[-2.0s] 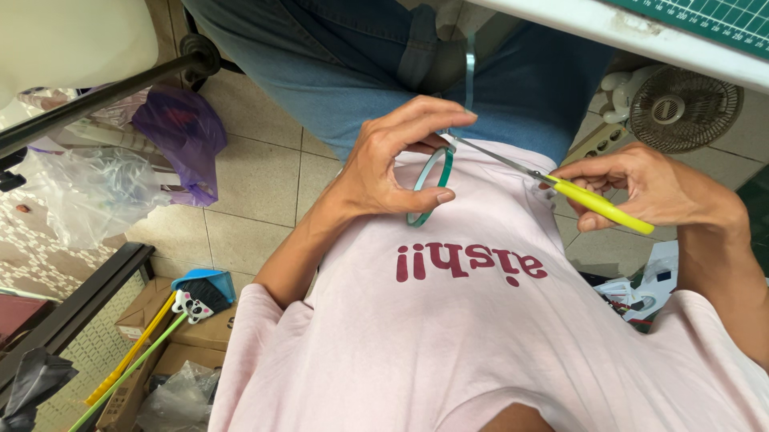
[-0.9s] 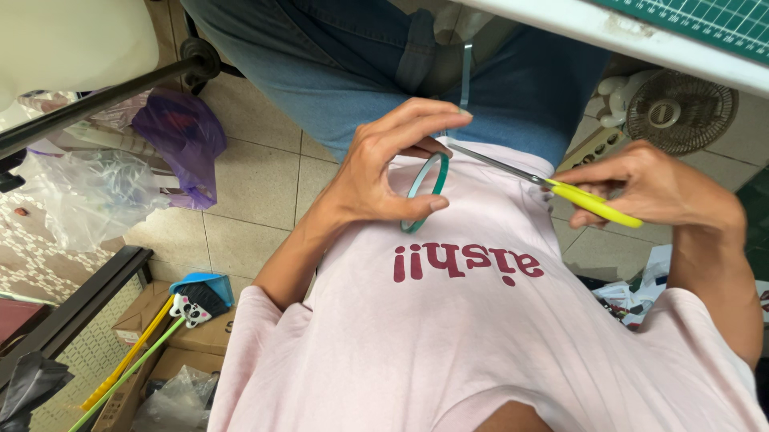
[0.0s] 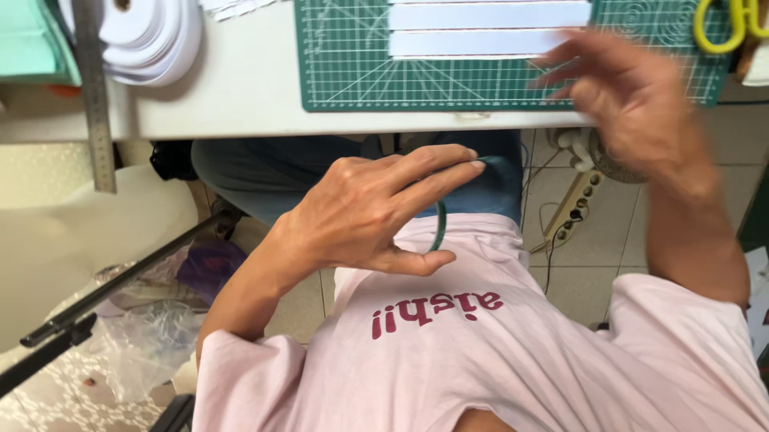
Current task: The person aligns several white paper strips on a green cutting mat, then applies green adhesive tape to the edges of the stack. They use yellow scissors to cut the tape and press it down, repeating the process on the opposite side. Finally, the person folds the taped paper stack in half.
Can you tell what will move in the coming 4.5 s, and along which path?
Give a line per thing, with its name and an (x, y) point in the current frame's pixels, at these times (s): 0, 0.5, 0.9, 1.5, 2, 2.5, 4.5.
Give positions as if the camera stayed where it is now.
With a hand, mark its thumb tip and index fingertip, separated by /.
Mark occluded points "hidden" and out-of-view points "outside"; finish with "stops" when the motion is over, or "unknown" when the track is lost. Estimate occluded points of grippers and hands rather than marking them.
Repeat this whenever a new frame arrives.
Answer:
green tape roll: (430, 226) (401, 189) (391, 177) (384, 177) (346, 136) (274, 94) (274, 94)
short strip of green tape: (495, 164) (457, 131) (485, 114) (459, 83) hidden hidden (411, 28)
left hand: (450, 249)/(472, 158) (424, 203)/(434, 113) (413, 193)/(414, 98) (405, 195)/(399, 102) (371, 152)/(352, 70) (352, 101)/(340, 54) (407, 87)/(393, 85)
right hand: (571, 87)/(554, 32) (486, 156)/(467, 73) (480, 137)/(482, 81) (500, 78)/(497, 67) (534, 76)/(524, 57) (487, 84)/(490, 67) unknown

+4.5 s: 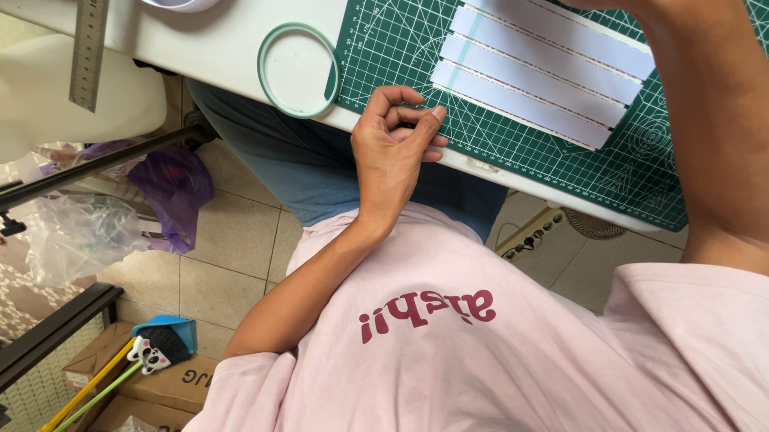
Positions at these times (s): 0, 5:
left hand: (439, 109)/(424, 99) (438, 103)/(441, 91)

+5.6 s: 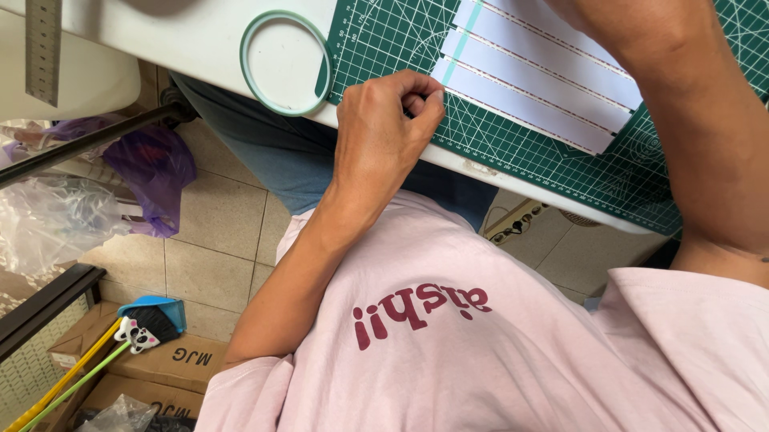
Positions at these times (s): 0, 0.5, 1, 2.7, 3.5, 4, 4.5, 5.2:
short strip of green tape: (463, 43) (458, 33) (457, 26) (459, 27) (456, 35) (465, 30) (463, 29) (457, 34)
left hand: (438, 94)/(436, 91) (438, 72)/(428, 91) (435, 69)/(426, 85) (475, 102)/(446, 1) (473, 105)/(448, 3) (465, 89)/(452, 0) (437, 53)/(451, 1) (433, 50)/outside

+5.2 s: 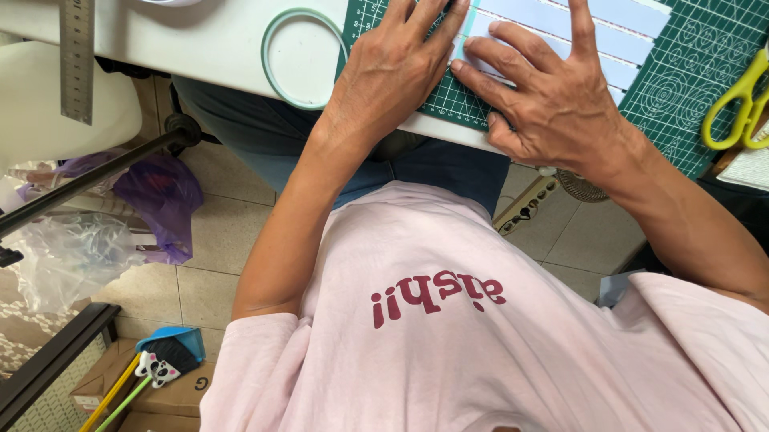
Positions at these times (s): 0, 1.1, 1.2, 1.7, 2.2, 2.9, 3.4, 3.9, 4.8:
green tape roll: (305, 59) (305, 59) (305, 59) (305, 59) (305, 59) (345, 99) (355, 95) (384, 158) (515, 225)
left hand: (441, 48)/outside (452, 38)/outside (452, 37)/outside (361, 33)/outside (333, 121)/(301, 87) (373, 159)/(358, 148) (393, 157)/(382, 147) (413, 209)/(405, 195) (518, 267)/(546, 184)
right hand: (495, 107)/(455, 64) (701, 76)/(704, 31) (702, 74)/(714, 29) (703, 97)/(670, 73) (667, 147)/(666, 112) (392, 161)/(402, 100) (395, 143)/(410, 99) (428, 171)/(442, 166) (589, 159)/(592, 159)

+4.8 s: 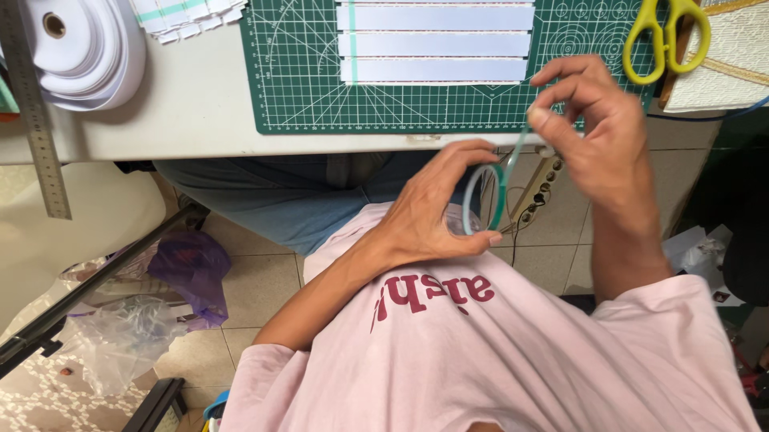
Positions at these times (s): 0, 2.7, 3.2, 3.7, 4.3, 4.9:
green tape roll: (484, 202) (504, 161) stops
left hand: (491, 242)/(493, 154) (529, 175)/(520, 177) stops
right hand: (533, 118)/(537, 116) outside outside stops

